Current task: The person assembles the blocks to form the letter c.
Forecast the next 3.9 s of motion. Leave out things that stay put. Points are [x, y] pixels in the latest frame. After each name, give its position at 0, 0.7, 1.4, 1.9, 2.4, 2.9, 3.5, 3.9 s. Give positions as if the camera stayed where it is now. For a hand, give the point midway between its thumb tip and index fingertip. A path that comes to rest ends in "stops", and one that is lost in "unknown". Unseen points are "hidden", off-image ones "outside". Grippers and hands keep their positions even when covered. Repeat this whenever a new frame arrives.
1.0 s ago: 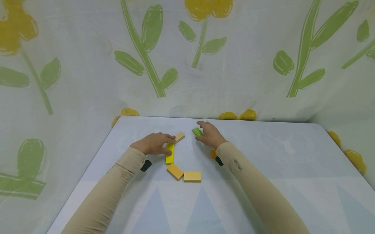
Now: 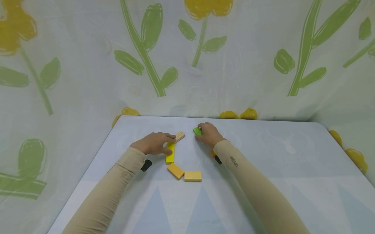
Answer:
green rectangular block: [197, 131] [197, 131] [195, 130] [194, 133] [193, 133] [192, 133] stops

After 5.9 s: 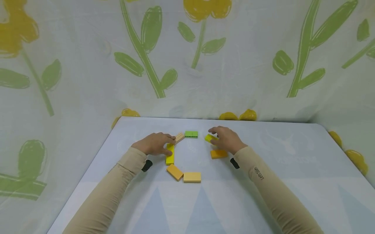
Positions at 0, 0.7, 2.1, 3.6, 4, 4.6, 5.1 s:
right hand: [209, 137] [208, 140] [202, 139] [214, 149] [217, 155] [217, 152] [215, 152]

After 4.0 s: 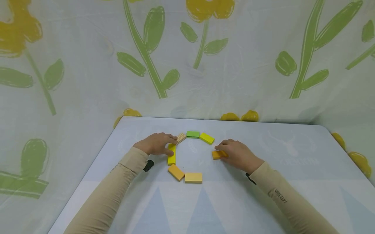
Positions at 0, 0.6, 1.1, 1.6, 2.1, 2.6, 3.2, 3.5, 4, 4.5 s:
orange rectangular block: [219, 155] [221, 150] [218, 149] [212, 155] [211, 168] [211, 170] stops
right hand: [218, 156] [219, 152] [216, 152] [212, 158] [211, 169] [213, 172] [210, 174] [210, 175] [215, 169] [222, 159]

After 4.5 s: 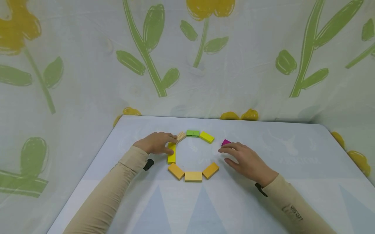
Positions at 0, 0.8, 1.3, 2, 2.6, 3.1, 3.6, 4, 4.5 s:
small magenta block: [226, 142] [226, 142] [226, 142] [226, 142] [226, 143] [226, 143] [221, 144] [220, 148] [219, 157]
right hand: [222, 158] [224, 145] [226, 137] [225, 139] [224, 144] [225, 145] [219, 146] [217, 150] [216, 160]

